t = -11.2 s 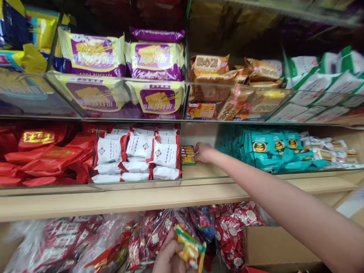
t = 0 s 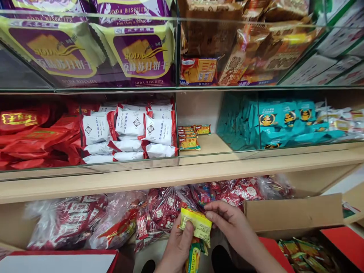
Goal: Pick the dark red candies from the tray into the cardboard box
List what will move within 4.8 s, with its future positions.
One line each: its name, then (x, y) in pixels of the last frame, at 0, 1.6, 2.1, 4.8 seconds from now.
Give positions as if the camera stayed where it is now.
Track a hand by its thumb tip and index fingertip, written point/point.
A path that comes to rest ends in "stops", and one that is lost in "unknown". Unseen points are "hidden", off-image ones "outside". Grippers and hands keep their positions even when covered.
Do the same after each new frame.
bunch of yellow-green snack packets: (195, 254) (215, 249) (204, 261) hidden
yellow-green snack packet: (196, 224) (213, 226) (214, 225) hidden
left hand: (191, 217)/(197, 216) (214, 239)/(214, 223) (209, 228)/(212, 225) unknown
right hand: (206, 211)/(203, 211) (216, 233)/(207, 219) (218, 234)/(215, 224) unknown

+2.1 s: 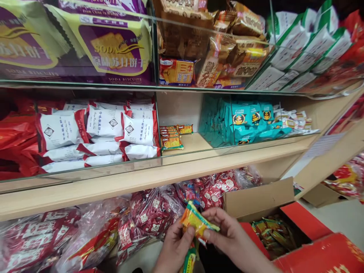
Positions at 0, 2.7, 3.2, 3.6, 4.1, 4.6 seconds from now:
bunch of yellow-green snack packets: (189, 259) hidden hidden hidden hidden outside
yellow-green snack packet: (198, 221) hidden hidden hidden (134, 250) outside

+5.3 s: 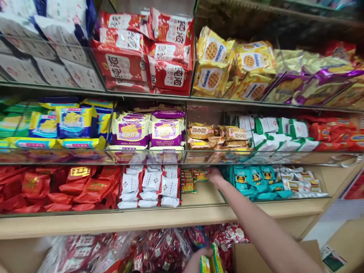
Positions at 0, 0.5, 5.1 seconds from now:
bunch of yellow-green snack packets: (210, 262) hidden (211, 243)
right hand: (203, 170)/(204, 170) (202, 171)/(202, 162) (207, 176)/(205, 172)

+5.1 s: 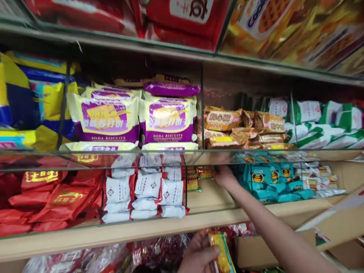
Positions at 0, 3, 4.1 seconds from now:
red cardboard box: (267, 254) outside outside
bunch of yellow-green snack packets: (221, 252) (211, 170) (211, 170)
left hand: (222, 250)/(215, 233) outside unknown
right hand: (214, 173)/(211, 168) outside unknown

